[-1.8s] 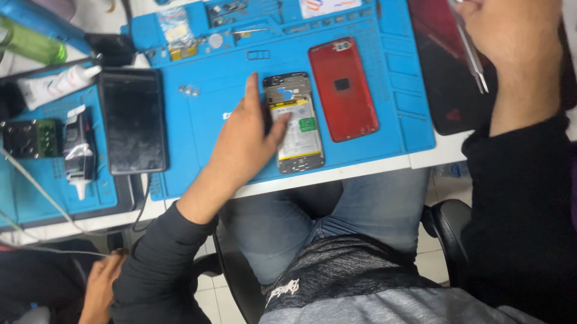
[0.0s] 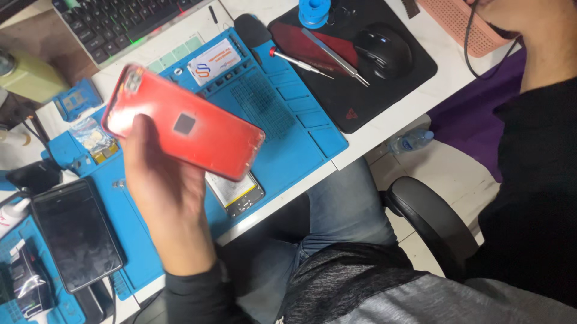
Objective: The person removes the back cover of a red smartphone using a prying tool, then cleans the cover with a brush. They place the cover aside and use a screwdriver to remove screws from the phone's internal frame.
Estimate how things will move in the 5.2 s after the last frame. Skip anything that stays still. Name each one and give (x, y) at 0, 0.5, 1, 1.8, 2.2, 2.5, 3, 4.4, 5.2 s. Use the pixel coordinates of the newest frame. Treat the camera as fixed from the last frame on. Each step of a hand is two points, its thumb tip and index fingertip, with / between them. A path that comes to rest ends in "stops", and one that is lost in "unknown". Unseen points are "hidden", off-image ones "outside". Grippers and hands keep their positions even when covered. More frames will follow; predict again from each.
red phone back cover: (184, 123) (233, 141) (242, 148) (194, 154) (187, 160) (182, 163) (188, 163) (281, 154) (290, 157)
blue toothbrush: hidden hidden hidden (343, 231) (325, 146) (283, 190) (304, 168) (332, 74) (323, 77)
left hand: (140, 123)/(142, 93) (230, 153)/(204, 112) (239, 155)/(231, 114) (136, 177)/(188, 121) (139, 199)/(190, 126) (143, 209)/(188, 133) (141, 202)/(190, 133) (226, 148)/(290, 127) (238, 141)/(299, 132)

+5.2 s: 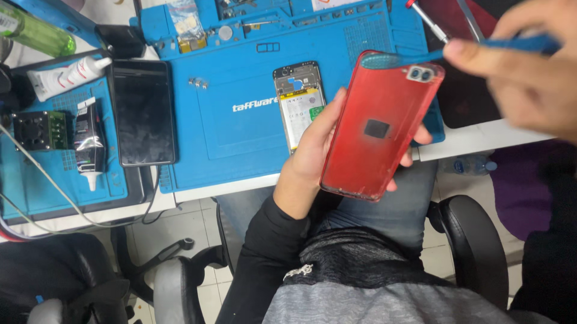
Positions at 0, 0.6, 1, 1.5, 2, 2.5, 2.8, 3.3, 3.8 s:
red phone back cover: (380, 126) (368, 112) (284, 93) (265, 105) (329, 104) (355, 111) (364, 120) (318, 103) (278, 102)
blue toothbrush: (451, 54) (413, 25) (356, 153) (372, 149) (412, 72) (437, 41) (440, 27) (404, 158) (347, 150)
left hand: (335, 88)/(401, 104) (322, 76)/(395, 87) (230, 106)/(284, 57) (218, 142)/(259, 71) (271, 119)/(332, 68) (300, 79)/(374, 81) (312, 83)/(381, 87) (263, 86)/(334, 66) (238, 125)/(272, 65)
right hand: (503, 65)/(456, 60) (435, 75)/(401, 69) (396, 164)/(364, 151) (415, 156)/(386, 147) (444, 100)/(406, 94) (436, 94)/(399, 80) (482, 52)/(458, 34) (458, 140)/(408, 139) (382, 166)/(353, 148)

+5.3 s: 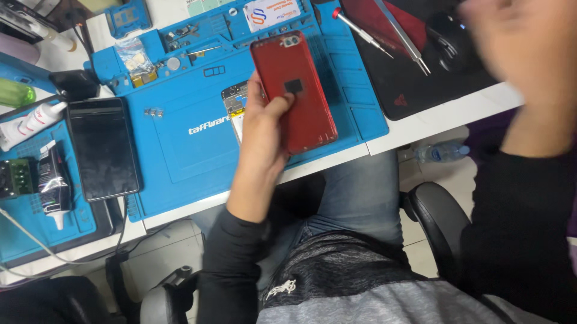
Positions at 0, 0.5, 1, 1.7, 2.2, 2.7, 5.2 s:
red phone back cover: (296, 92) (335, 55) (337, 56) (341, 58) (352, 62) (225, 57) (215, 66)
silver screwdriver with red cap: (362, 32) hidden hidden (275, 73) (354, 57) (268, 45) hidden
opened phone with exposed battery: (237, 110) (237, 110) (237, 110) (257, 129) (267, 129) stops
left hand: (290, 99)/(274, 61) (323, 56)/(296, 14) (241, 88)/(236, 55) (258, 145)/(260, 88) (206, 71)/(211, 66) (201, 72)/(198, 64) (230, 87)/(222, 68)

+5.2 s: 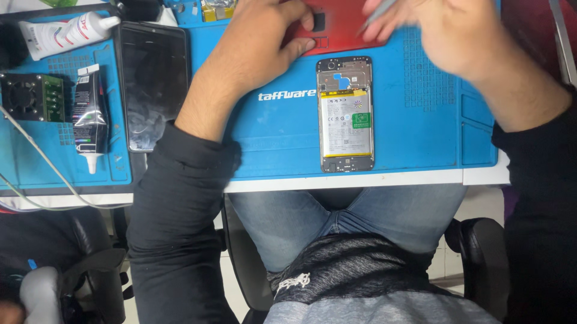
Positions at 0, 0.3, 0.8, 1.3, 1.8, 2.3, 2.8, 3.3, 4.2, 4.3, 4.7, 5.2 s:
silver screwdriver with red cap: hidden (366, 31) (365, 52) (359, 71) (364, 70) (364, 65) (404, 44) (388, 55) (385, 68) (387, 65) (398, 39) (373, 41)
left hand: (308, 46)/(307, 20) (314, 65)/(318, 9) (315, 84)/(333, 36) (316, 102)/(334, 63) (314, 103)/(335, 60) (344, 96)/(350, 80) (340, 92)/(341, 78) (309, 33)/(308, 23) (328, 48)/(336, 40) (332, 56)/(342, 46) (360, 86)/(360, 70) (311, 20)/(309, 17)

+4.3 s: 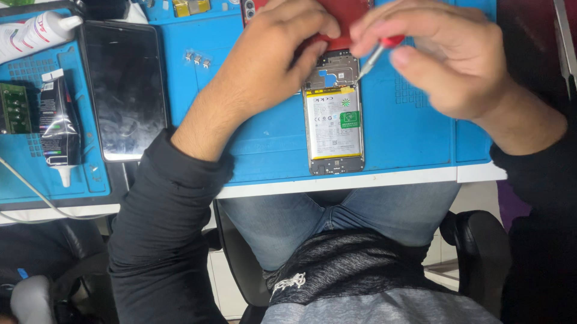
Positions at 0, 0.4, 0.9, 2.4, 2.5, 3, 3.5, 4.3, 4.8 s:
silver screwdriver with red cap: (375, 57) (387, 28) (361, 30) (340, 23) (342, 22) (339, 31) (336, 32) (371, 27) (368, 32)
left hand: (318, 48)/(328, 36) (348, 79)/(348, 62) (292, 8)/(291, 5) (295, 18)/(300, 14) (295, 18)/(301, 13) (305, 49)/(311, 39) (321, 72)/(320, 56) (300, 36)/(301, 22) (297, 18)/(303, 4)
right hand: (379, 65)/(371, 31) (407, 22)/outside (374, 23)/(389, 5) (331, 50)/(344, 15) (329, 44)/(344, 20) (350, 28)/(333, 17) (334, 45)/(329, 27) (385, 16)/(377, 25) (384, 17)/(378, 24)

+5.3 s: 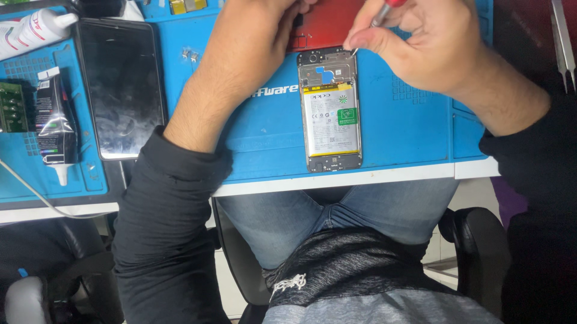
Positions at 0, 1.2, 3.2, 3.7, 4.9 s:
silver screwdriver with red cap: (377, 20) (377, 19) hidden (410, 64) (351, 17)
left hand: (294, 8)/(305, 2) (312, 26)/(327, 18) outside outside/(319, 6) (301, 52)/(314, 41)
right hand: (355, 40)/(376, 24) (383, 24)/(382, 7) (478, 18)/(482, 6) (363, 82)/(344, 70) (356, 24)/(348, 7)

